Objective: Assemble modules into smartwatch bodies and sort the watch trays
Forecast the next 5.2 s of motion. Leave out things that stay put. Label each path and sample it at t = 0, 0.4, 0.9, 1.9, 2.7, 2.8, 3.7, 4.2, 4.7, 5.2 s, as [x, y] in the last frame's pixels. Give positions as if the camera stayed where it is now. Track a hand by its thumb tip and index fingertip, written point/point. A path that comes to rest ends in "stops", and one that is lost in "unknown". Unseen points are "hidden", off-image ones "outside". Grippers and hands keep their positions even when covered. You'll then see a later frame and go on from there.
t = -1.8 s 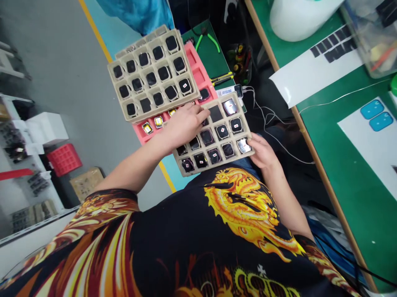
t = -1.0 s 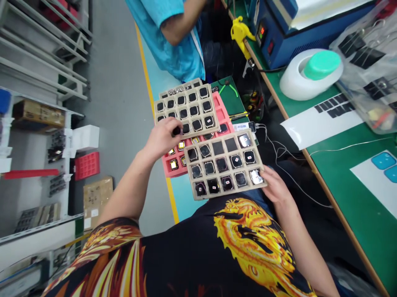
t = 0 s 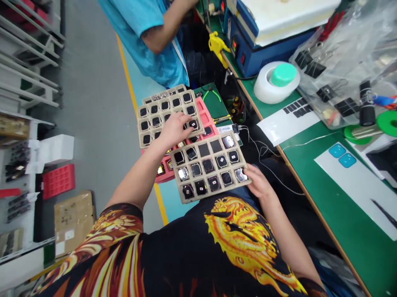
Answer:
smartwatch body with white sticker: [194, 125] [194, 124] [194, 124] [195, 126] [215, 142] [217, 146] stops
black smartwatch body: [179, 157] [180, 158] [182, 158] [186, 158] [187, 158] [187, 160] hidden hidden hidden hidden
black smartwatch body: [183, 173] [184, 174] [187, 174] [189, 175] [191, 175] [191, 175] [190, 174] stops
left hand: [191, 128]/[192, 123] [192, 128]/[196, 123] [192, 129]/[191, 124] [193, 129]/[196, 121] [212, 140]/[214, 136] [213, 143]/[218, 139] [205, 152]/[208, 147] [202, 146]/[204, 143] [192, 158]/[195, 149] [188, 155]/[195, 151]

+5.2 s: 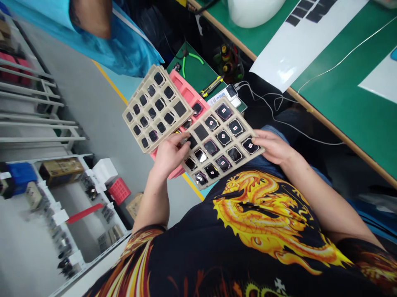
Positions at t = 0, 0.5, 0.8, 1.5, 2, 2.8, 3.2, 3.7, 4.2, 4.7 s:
beige watch tray: [156, 111] [156, 111] [156, 111] [156, 111] [156, 111] [157, 111] [158, 111] [150, 111] [32, 69] [69, 74]
black smartwatch body: [153, 136] [153, 136] [153, 136] [153, 136] [154, 136] [154, 135] [155, 134] [145, 133] [48, 118] [83, 121]
black smartwatch body: [187, 140] [181, 112] [179, 110] [176, 108] [177, 107] [183, 108] [185, 107] [183, 106] [69, 20] [115, 41]
left hand: [186, 144]/[191, 137] [182, 117]/[182, 108] [184, 116]/[186, 108] [186, 109]/[185, 103] [184, 109]/[184, 104] [140, 134]/[138, 136] [138, 133]/[138, 135] [122, 122]/[132, 122] [3, 112]/[31, 101] [39, 116]/[59, 104]

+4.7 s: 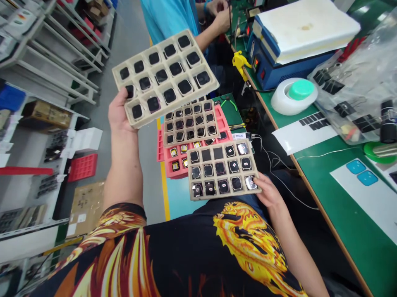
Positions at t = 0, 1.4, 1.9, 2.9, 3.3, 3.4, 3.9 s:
beige watch tray: [223, 168] [225, 163] [226, 163] stops
beige watch tray: [164, 77] [204, 143] [203, 142] [209, 140] stops
smartwatch body with white sticker: [230, 151] [234, 144] stops
smartwatch body with white sticker: [169, 126] [169, 126] [177, 121] [195, 108] [223, 146] stops
black smartwatch body: [195, 157] [196, 148] [196, 149] [202, 149] [203, 150] [205, 150] [196, 150]
black smartwatch body: [196, 172] [198, 165] [198, 166] [200, 164] stops
black smartwatch body: [208, 170] [211, 163] stops
left hand: [130, 87]/[141, 86] [181, 148]/[179, 152] [181, 118]/[181, 113] [197, 113]/[195, 109] [216, 138]/[219, 134] [208, 141]/[209, 138] [197, 155]/[197, 149]
right hand: [252, 179]/[247, 173] [256, 172]/[253, 166] stops

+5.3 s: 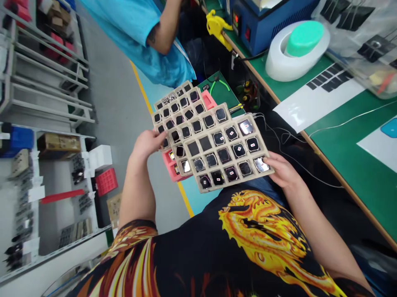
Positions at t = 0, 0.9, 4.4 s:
beige watch tray: [227, 153] [234, 161] [217, 165]
beige watch tray: [202, 134] [197, 137] [210, 161]
smartwatch body with white sticker: [231, 133] [243, 135] [230, 137]
smartwatch body with white sticker: [218, 138] [227, 141] [215, 145]
black smartwatch body: [198, 164] [202, 172] [186, 176]
black smartwatch body: [212, 159] [217, 166] [202, 168]
right hand: [261, 160]/[257, 155] [275, 170]/[269, 155] [269, 165]/[255, 162]

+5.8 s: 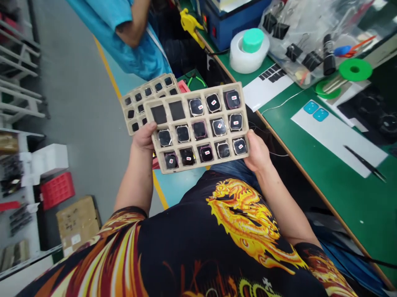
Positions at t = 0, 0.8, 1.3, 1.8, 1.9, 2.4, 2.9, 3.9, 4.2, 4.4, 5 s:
beige watch tray: [198, 128] [211, 150] stops
smartwatch body with white sticker: [213, 103] [220, 131] [225, 134] stops
smartwatch body with white sticker: [196, 106] [209, 133] [214, 137] stops
black smartwatch body: [164, 137] [186, 158] [193, 158] stops
black smartwatch body: [182, 133] [200, 153] [205, 155] stops
left hand: [157, 123]/[169, 123] [185, 149]/[186, 158] [190, 146]/[200, 151] [191, 144]/[196, 151] [191, 144]/[196, 151] [191, 144]/[196, 150] [191, 146]/[198, 148] [189, 149]/[198, 151] stops
right hand: [246, 126]/[237, 133] [243, 148]/[237, 149] [245, 152]/[239, 152] stops

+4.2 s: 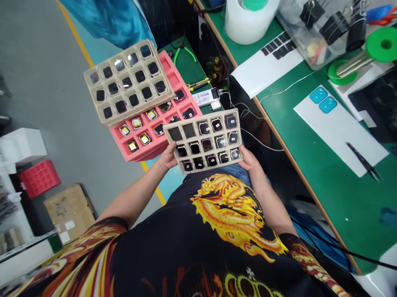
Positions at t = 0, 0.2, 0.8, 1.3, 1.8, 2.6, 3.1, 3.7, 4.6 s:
black smartwatch body: [182, 150] [182, 151] [181, 151] [182, 151] [181, 152] [180, 155] [177, 144] [175, 134] hidden
black smartwatch body: [195, 148] [195, 148] [194, 148] [195, 148] [195, 148] [194, 148] [194, 148] [196, 149] [190, 131]
left hand: [177, 140]/[188, 143] [178, 139]/[187, 143] [180, 141]/[187, 144] [183, 156]/[175, 155] [183, 156]/[182, 149] [182, 160]/[184, 158] [179, 146]/[177, 141] [196, 153]/[196, 147] [189, 134]/[191, 130]

